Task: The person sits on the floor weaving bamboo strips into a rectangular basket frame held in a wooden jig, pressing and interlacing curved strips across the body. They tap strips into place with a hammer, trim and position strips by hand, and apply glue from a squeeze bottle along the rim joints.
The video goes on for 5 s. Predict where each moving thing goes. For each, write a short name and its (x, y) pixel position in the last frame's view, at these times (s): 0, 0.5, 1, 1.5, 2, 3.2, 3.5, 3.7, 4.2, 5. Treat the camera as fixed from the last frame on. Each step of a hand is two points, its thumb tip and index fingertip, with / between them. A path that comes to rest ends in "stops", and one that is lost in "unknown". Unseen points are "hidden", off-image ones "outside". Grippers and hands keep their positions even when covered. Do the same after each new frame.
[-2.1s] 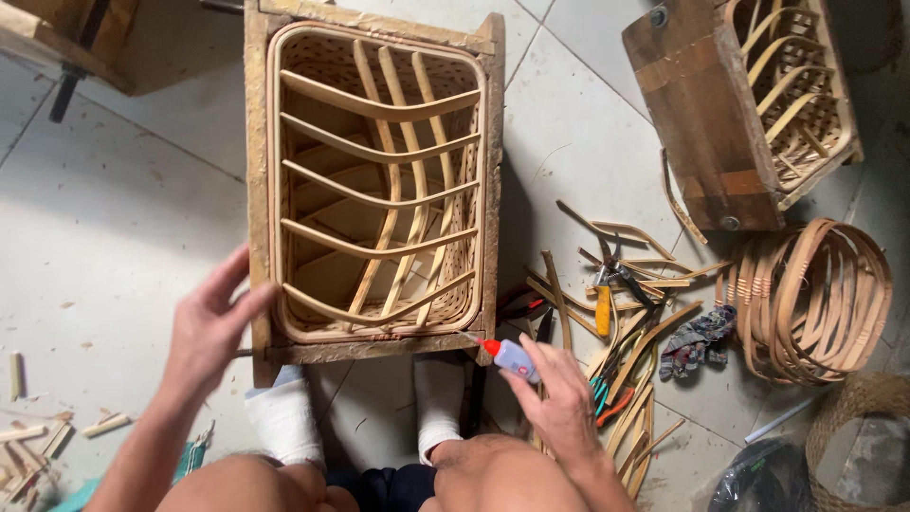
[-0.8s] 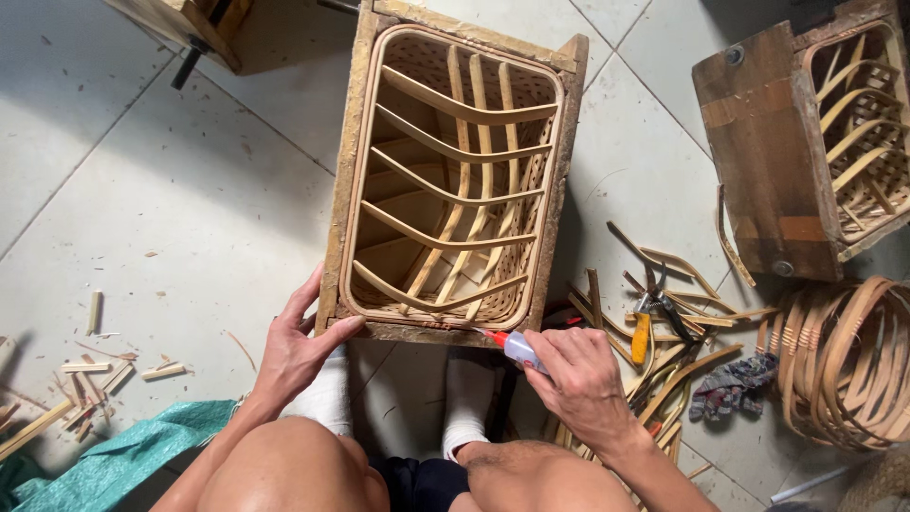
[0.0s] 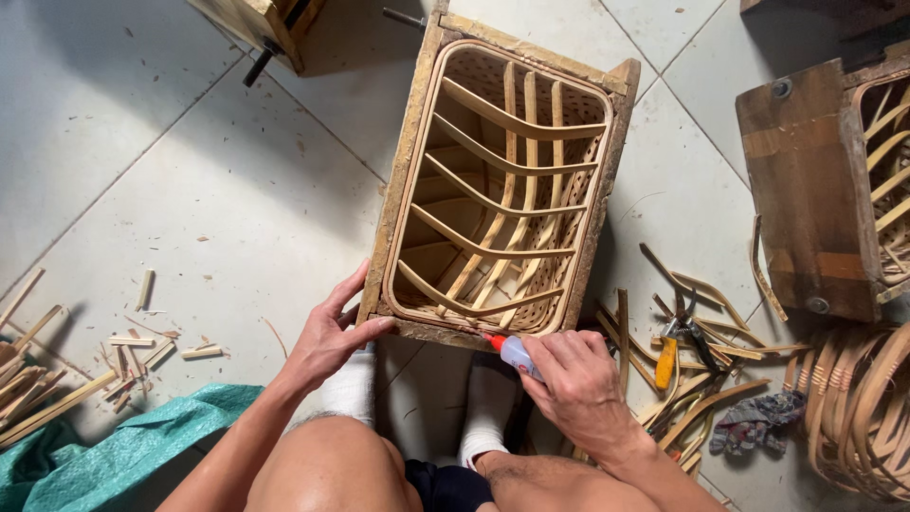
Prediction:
small glue squeeze bottle with red nozzle: (515, 353) (534, 347) (442, 241) (414, 232) (416, 224) (448, 128) (441, 125) (441, 120) (460, 74) (468, 39)
left hand: (388, 324)/(368, 261) (388, 321)/(371, 259) (384, 298)/(376, 261) (387, 297)/(379, 262) (389, 298)/(383, 262) (387, 304)/(382, 269) (389, 307)/(383, 272) (388, 309)/(383, 273) (386, 312)/(380, 278) (385, 321)/(378, 286)
right hand: (524, 372)/(525, 336) (543, 367)/(543, 328) (468, 229)/(438, 213) (434, 222)/(405, 207) (431, 210)/(411, 197) (459, 116)/(446, 102) (454, 113)/(440, 99) (455, 107)/(439, 94) (474, 47)/(456, 40) (481, 16)/(469, 10)

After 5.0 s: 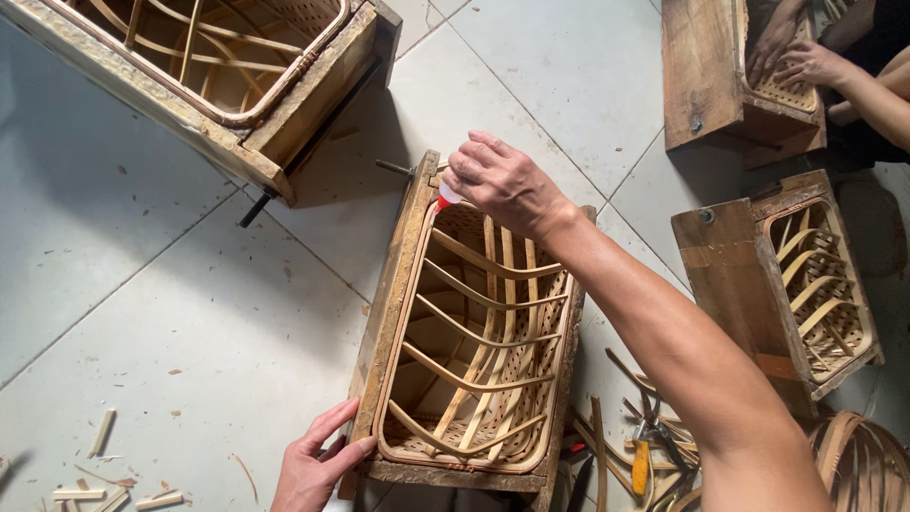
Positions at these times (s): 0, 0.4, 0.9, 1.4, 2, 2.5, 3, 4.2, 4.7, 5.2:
small glue squeeze bottle with red nozzle: (451, 192) (495, 180) (510, 210) (531, 224) (558, 239) (586, 244) (590, 250) (565, 373) (559, 403) (550, 432)
left hand: (367, 442)/(358, 402) (364, 442)/(356, 403) (361, 439)/(352, 400) (361, 440)/(353, 400) (350, 442)/(344, 403) (342, 442)/(336, 402) (337, 441)/(330, 402) (328, 443)/(322, 402) stops
right hand: (461, 175)/(451, 171) (506, 176)/(501, 164) (519, 226)/(522, 202) (538, 238)/(544, 219) (564, 252)/(571, 232) (588, 259)/(596, 238) (594, 264)/(601, 249) (574, 372)/(560, 379) (568, 406)/(554, 414) (559, 436)/(546, 446)

